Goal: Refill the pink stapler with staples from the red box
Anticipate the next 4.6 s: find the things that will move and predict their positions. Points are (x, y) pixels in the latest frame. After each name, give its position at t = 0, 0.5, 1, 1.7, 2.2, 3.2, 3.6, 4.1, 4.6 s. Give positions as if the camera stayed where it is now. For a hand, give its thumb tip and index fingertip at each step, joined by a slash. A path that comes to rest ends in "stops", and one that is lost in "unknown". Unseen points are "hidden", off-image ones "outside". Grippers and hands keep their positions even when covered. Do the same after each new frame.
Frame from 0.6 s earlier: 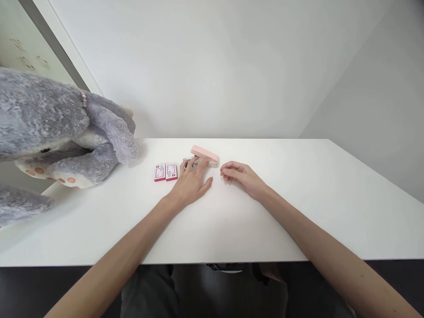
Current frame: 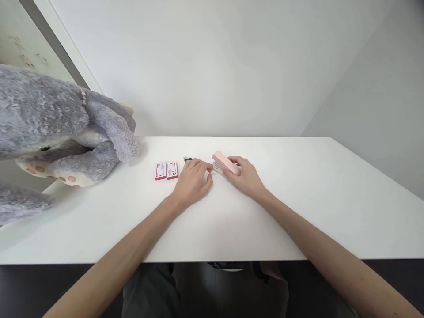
pink stapler: (225, 163) (224, 170) (225, 172) (225, 173) (226, 174) (232, 170) (233, 173) stops
red and white staple box: hidden hidden hidden (184, 173) (184, 173) (184, 173) (184, 173) (190, 174) (195, 175)
left hand: (209, 175)/(213, 173) (218, 174)/(216, 175) (219, 178)/(214, 181) (219, 181)/(207, 186) (220, 182)/(209, 187) (220, 182)/(221, 181) (219, 180)/(221, 181) (197, 168)/(201, 162) (206, 171)/(192, 159)
right hand: (225, 171)/(225, 161) (221, 176)/(219, 166) (226, 179)/(221, 170) (228, 180)/(222, 170) (227, 179)/(221, 170) (245, 157)/(244, 151) (255, 154)/(257, 151) (259, 156)/(258, 152) (258, 156)/(258, 153)

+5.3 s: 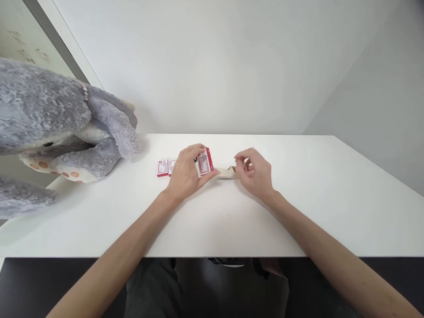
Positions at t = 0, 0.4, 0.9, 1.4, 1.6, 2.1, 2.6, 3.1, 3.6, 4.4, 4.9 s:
red and white staple box: (205, 161) (215, 174) (223, 171) (217, 168) (214, 165) (208, 164) (208, 164) (208, 163) (206, 163) (215, 160) (217, 163)
silver strip of staples: hidden hidden hidden hidden hidden hidden (219, 173) (220, 173) (226, 168) hidden hidden
left hand: (219, 172)/(206, 151) (229, 190)/(223, 165) (220, 165)/(218, 161) (211, 157)/(212, 161) (208, 155)/(209, 158) (206, 153)/(205, 156) (203, 152)/(201, 154) (203, 152)/(201, 153) (200, 150)/(198, 153) (208, 154)/(207, 146) (210, 156)/(215, 149)
right hand: (237, 163)/(235, 163) (219, 172)/(218, 182) (226, 167)/(224, 181) (224, 169)/(217, 165) (226, 172)/(223, 160) (218, 183)/(215, 174) (223, 174)/(225, 175) (223, 169)/(222, 169) (226, 167)/(222, 165) (228, 159)/(241, 175) (226, 165)/(231, 178)

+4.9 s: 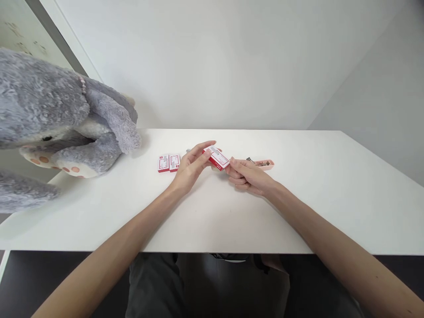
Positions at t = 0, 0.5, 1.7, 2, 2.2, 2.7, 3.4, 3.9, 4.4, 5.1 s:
pink stapler: (256, 163) (256, 163) (256, 163) (256, 163) (256, 163) (240, 165) (228, 167) (228, 163) (228, 162) (225, 161)
red and white staple box: (218, 158) (188, 154) (185, 162) stops
silver strip of staples: hidden hidden (229, 190) (227, 184) (226, 180) (228, 169) (232, 159) (240, 146) (244, 146) (234, 154)
left hand: (211, 151)/(216, 144) (194, 148)/(193, 149) (209, 160)/(212, 159) (214, 161)/(215, 160) (218, 164)/(218, 160) (220, 173)/(220, 165) (219, 168)/(216, 163) (214, 165)/(213, 161) (207, 162)/(209, 158) (204, 161)/(207, 157)
right hand: (228, 160)/(233, 174) (228, 165)/(231, 178) (230, 192)/(226, 184) (231, 190)/(225, 180) (230, 184)/(223, 178) (229, 166)/(223, 169) (234, 156)/(228, 158) (244, 146)/(240, 146) (244, 146)/(243, 145) (238, 154)/(235, 155)

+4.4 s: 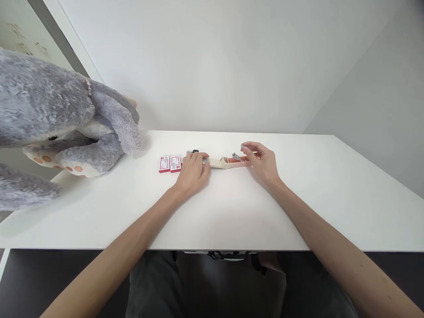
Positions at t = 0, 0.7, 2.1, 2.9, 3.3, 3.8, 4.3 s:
pink stapler: (228, 163) (225, 162) (228, 161) (232, 159) (232, 162) (229, 166) (239, 157)
silver strip of staples: (242, 148) (234, 155) hidden hidden hidden hidden hidden
left hand: (208, 163)/(209, 159) (205, 162)/(208, 158) (207, 162)/(209, 158) (215, 167)/(213, 159) (223, 176)/(221, 161) (222, 178)/(220, 159) (206, 161)/(196, 150)
right hand: (243, 147)/(242, 146) (237, 155)/(234, 156) (251, 146)/(244, 152) (253, 141)/(245, 143) (235, 155)/(230, 150) (226, 172)/(221, 161) (234, 160)/(236, 155)

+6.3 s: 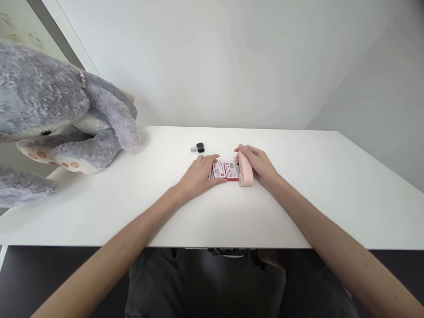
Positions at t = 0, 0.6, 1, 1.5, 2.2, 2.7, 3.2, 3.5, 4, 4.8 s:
pink stapler: (244, 169) (242, 170) (238, 172) (239, 170) (236, 171) (235, 171) (237, 170) stops
red and white staple box: (231, 170) (224, 185) stops
red and white staple box: (219, 170) (224, 169) (225, 169) (226, 175) (229, 173) (223, 183) (223, 183) hidden hidden (226, 181)
red and white staple box: hidden (214, 170) (216, 172) (217, 176) (221, 168) (224, 171) stops
left hand: (227, 180)/(221, 157) (232, 181)/(225, 154) (233, 184)/(225, 159) (234, 193)/(228, 161) (243, 191)/(228, 153) (220, 158)/(218, 151) (226, 163)/(223, 161) (228, 189)/(224, 158) stops
right hand: (240, 145)/(235, 153) (236, 146)/(230, 153) (232, 149)/(227, 156) (235, 147)/(230, 155) (230, 147)/(227, 157) (232, 147)/(227, 156) stops

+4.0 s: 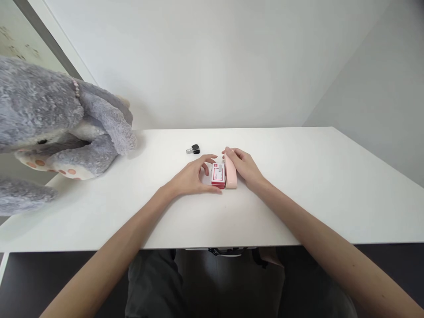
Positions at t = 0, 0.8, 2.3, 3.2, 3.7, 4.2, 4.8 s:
pink stapler: (231, 170) (231, 170) (230, 171) (280, 165) (312, 156) (316, 153) (316, 153)
red and white staple box: hidden (221, 182) hidden hidden hidden (303, 162) (303, 162)
red and white staple box: (218, 174) (219, 172) (222, 170) (266, 165) (297, 156) (305, 158) (305, 158)
black binder clip: (194, 149) (194, 149) (190, 152) (190, 151) (192, 150) (192, 148) (188, 159)
left hand: (221, 192)/(219, 158) (221, 192)/(216, 159) (183, 148)/(183, 151) (183, 154)/(185, 152) (192, 162)/(191, 151) (188, 152)/(189, 145) (184, 163)/(179, 161)
right hand: (226, 147)/(222, 156) (226, 148)/(223, 157) (213, 195)/(209, 187) (248, 184)/(239, 173) (284, 173)/(269, 160) (270, 183)/(258, 169) (267, 181)/(257, 170)

